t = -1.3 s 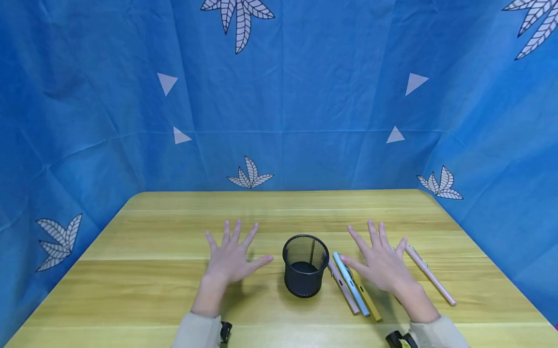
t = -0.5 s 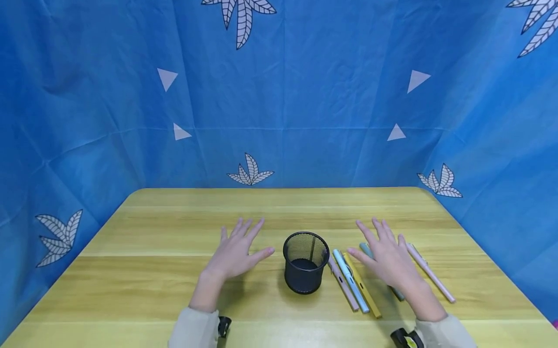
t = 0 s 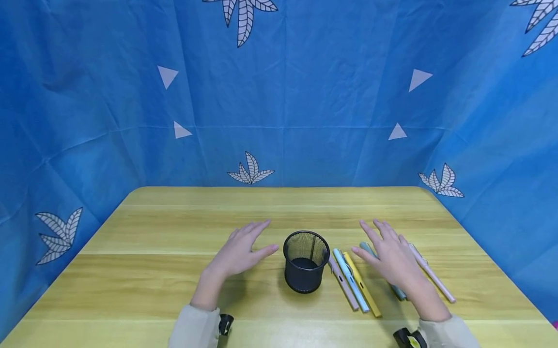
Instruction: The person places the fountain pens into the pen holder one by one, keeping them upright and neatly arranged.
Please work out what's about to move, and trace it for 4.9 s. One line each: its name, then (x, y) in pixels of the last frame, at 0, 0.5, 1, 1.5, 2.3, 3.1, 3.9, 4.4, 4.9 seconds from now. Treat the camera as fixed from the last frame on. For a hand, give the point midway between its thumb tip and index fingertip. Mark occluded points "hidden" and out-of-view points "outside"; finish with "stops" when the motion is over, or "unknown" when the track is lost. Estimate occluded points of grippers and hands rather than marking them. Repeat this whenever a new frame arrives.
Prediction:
left hand: (276, 231) (281, 232) (292, 237) (300, 242) stops
right hand: (357, 233) (363, 234) (368, 235) (371, 237) (382, 241) (399, 245) (410, 249) (414, 250) (416, 252)

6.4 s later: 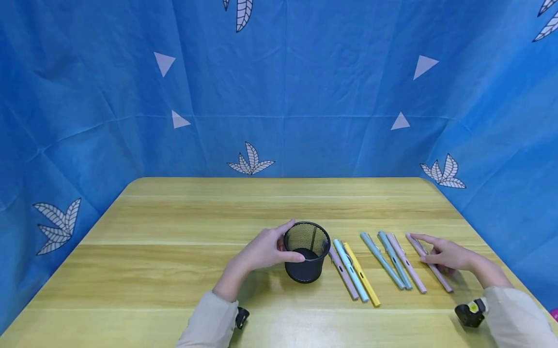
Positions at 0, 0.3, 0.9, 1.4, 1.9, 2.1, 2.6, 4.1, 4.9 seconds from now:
pale pink fountain pen: (429, 262) (429, 262) (430, 261) (427, 252) (420, 245) (416, 239) (409, 236) (381, 242) (367, 239)
right hand: (414, 246) (414, 247) (420, 245) (422, 237) (418, 229) (416, 226) (407, 229) (379, 223) (363, 221)

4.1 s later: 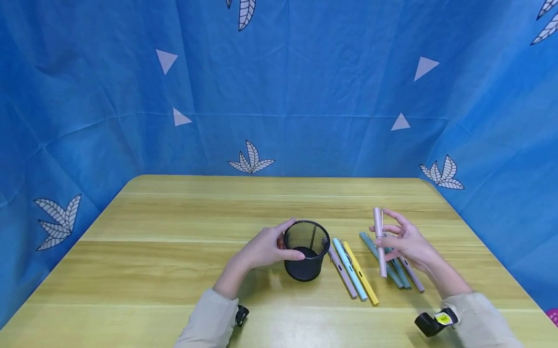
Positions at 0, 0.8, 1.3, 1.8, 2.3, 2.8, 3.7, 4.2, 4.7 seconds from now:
pale pink fountain pen: (380, 242) (367, 239) (357, 235) (348, 231) (339, 229) (330, 225) (321, 219) (314, 224) (310, 228)
right hand: (378, 223) (362, 221) (355, 215) (347, 210) (339, 206) (338, 200) (332, 195) (324, 199) (318, 202)

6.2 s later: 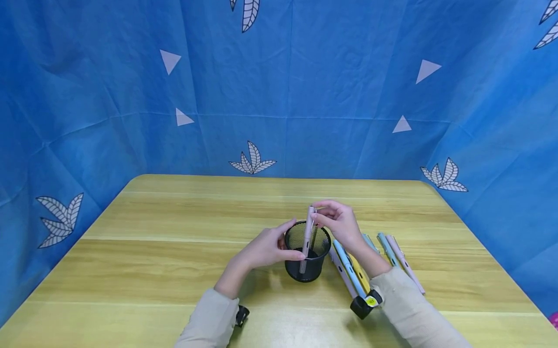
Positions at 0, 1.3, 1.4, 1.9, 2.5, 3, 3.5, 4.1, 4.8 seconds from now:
right hand: (313, 209) (312, 214) (312, 213) (313, 213) (326, 214) (342, 218) (350, 220) (361, 224) (374, 228)

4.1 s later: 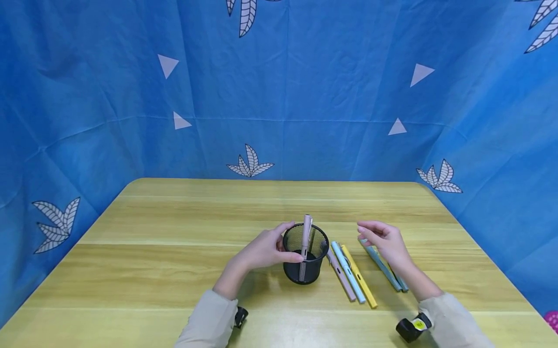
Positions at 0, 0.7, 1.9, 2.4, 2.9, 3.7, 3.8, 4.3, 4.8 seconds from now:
right hand: (359, 225) (372, 229) (390, 233) (391, 237) (394, 240) (391, 246) stops

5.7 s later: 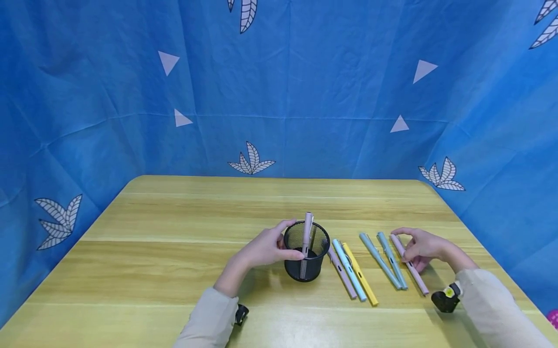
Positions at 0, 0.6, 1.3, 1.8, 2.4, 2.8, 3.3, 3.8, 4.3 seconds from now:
pale pink fountain pen: (409, 264) (407, 259) (395, 250) (387, 244) (376, 237) (368, 231) (361, 226) (351, 221) (343, 218)
right hand: (396, 247) (395, 241) (387, 229) (382, 223) (370, 219) (363, 210) (359, 204) (356, 196) (352, 195)

